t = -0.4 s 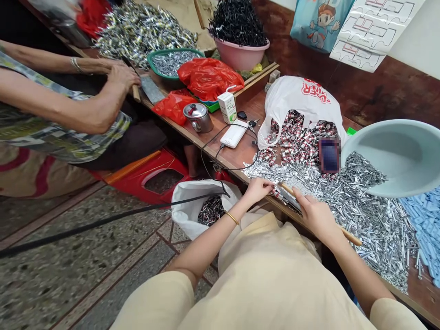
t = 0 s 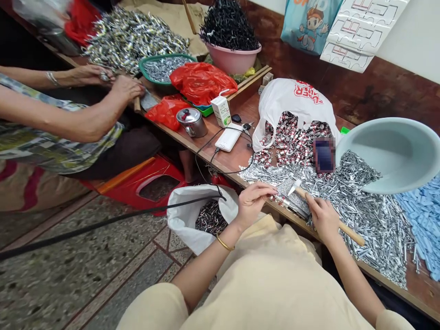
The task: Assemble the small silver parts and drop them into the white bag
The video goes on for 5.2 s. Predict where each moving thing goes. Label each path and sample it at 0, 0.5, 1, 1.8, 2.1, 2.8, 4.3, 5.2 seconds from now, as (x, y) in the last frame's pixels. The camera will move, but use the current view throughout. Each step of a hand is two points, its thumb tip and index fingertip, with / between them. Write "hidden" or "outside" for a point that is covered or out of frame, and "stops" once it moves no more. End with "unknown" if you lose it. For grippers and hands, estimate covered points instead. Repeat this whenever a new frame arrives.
red-and-white patterned metal clip: (280, 197) (295, 199) (289, 201) (295, 198) (291, 194) (289, 192) (288, 194) (296, 197)
left hand: (270, 193)/(277, 194) (283, 198)/(291, 199) (287, 196)/(284, 199) (292, 207)/(292, 203) (286, 194)/(289, 195) (284, 191)/(290, 190) (285, 193)/(288, 191) (289, 197)/(297, 198)
right hand: (314, 205)/(306, 194) (306, 211)/(302, 208) (307, 194)/(304, 199) (305, 189)/(304, 195) (301, 190)/(299, 190) (347, 191)/(343, 191) (292, 192)/(287, 194) (298, 196)/(297, 197)

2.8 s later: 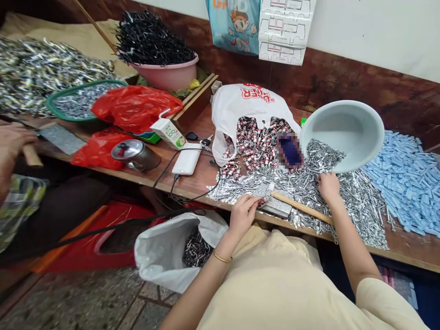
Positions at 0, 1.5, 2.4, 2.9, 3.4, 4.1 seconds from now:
red-and-white patterned metal clip: (263, 201) (262, 204) (267, 207) (257, 211) (256, 211) (246, 211)
left hand: (257, 202)/(263, 199) (258, 204)/(262, 201) (260, 209)/(268, 207) (254, 207)/(257, 207) (252, 208)/(253, 207) (245, 207)/(243, 209)
right hand: (320, 180)/(317, 181) (266, 200)/(262, 204) (268, 204)/(268, 206) (310, 182)/(308, 184) (311, 182)/(309, 183) (257, 195)/(257, 195)

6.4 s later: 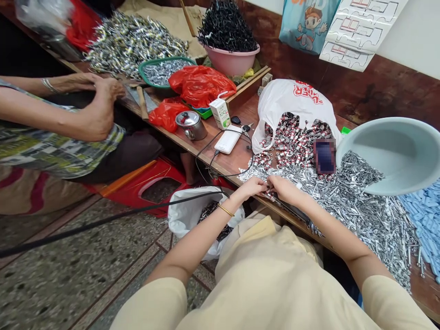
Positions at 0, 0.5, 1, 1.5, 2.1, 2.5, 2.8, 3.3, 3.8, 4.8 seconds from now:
wooden-handled hammer: hidden hidden hidden (330, 214) (318, 212) (314, 216) (320, 216) (322, 216) (319, 219) (325, 215)
red-and-white patterned metal clip: (269, 192) (271, 193) (272, 195) (273, 193) (271, 194) (270, 196) (273, 196) (274, 195) (275, 197) (283, 201)
left hand: (268, 190)/(264, 192) (268, 190)/(265, 192) (269, 190)/(267, 193) (269, 191)/(268, 194) (268, 190)/(268, 194) (269, 191)/(267, 195) (269, 196)/(271, 193) (269, 194)/(272, 188) (269, 195)/(270, 192) (270, 198)/(277, 200)
right hand: (276, 190)/(269, 188) (274, 189)/(269, 182) (282, 189)/(285, 183) (308, 197)/(307, 199) (296, 204)/(283, 188) (293, 206)/(280, 192) (297, 206)/(286, 192) (297, 206)/(286, 192) (296, 206)/(286, 194) (309, 202)/(300, 194)

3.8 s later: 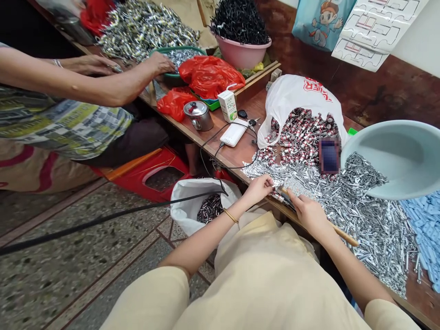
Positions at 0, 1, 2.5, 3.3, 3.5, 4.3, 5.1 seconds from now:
red-and-white patterned metal clip: (276, 192) (286, 194) (298, 202) (295, 199) (294, 198) (290, 197) (297, 197)
left hand: (270, 189)/(272, 187) (273, 191)/(280, 193) (289, 201)/(293, 202) (290, 196)/(290, 197) (290, 197)/(291, 198) (287, 198)/(286, 200) (290, 196)/(297, 197)
right hand: (297, 202)/(288, 190) (310, 199)/(302, 190) (311, 209)/(307, 211) (347, 198)/(343, 199) (348, 194)/(343, 192) (294, 196)/(291, 199) (301, 197)/(297, 194)

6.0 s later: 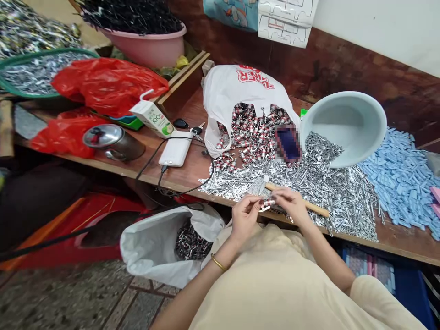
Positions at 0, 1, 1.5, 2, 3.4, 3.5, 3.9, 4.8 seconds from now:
red-and-white patterned metal clip: (267, 204) (254, 204) (238, 204) (239, 201) (247, 210) (247, 210) (246, 212) (242, 201)
left hand: (260, 202)/(262, 203) (252, 201)/(251, 202) (237, 201)/(234, 202) (238, 200)/(236, 201) (240, 206)/(245, 206) (241, 206)/(245, 207) (243, 209)/(244, 209) (237, 198)/(237, 201)
right hand: (280, 193)/(275, 193) (279, 188)/(277, 185) (237, 196)/(238, 197) (240, 194)/(240, 196) (252, 202)/(249, 205) (251, 203)/(249, 206) (248, 204)/(246, 208) (248, 193)/(245, 195)

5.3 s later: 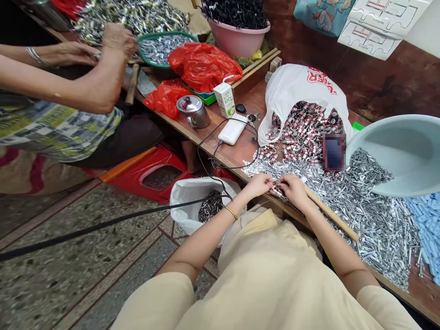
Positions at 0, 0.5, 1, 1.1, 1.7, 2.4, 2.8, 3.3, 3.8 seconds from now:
wooden-handled hammer: (329, 213) (329, 213) (329, 213) (329, 213) (328, 210) (323, 210) (323, 212) (321, 210) (333, 221)
red-and-white patterned metal clip: (276, 188) (276, 189) (276, 190) (276, 189) (278, 190) (277, 190) (277, 191) (277, 189) (285, 201)
left hand: (271, 185)/(271, 189) (271, 185)/(269, 189) (274, 186)/(272, 187) (274, 186)/(272, 187) (271, 186)/(274, 188) (271, 186)/(274, 189) (273, 186)/(274, 190) (272, 186)/(274, 190) (279, 198)/(285, 199)
right hand: (280, 184)/(276, 185) (278, 184)/(278, 181) (280, 182)/(278, 181) (280, 182)/(279, 182) (308, 196)/(305, 190) (301, 200)/(289, 185) (301, 201)/(289, 186) (299, 199)/(288, 184) (316, 207)/(309, 196)

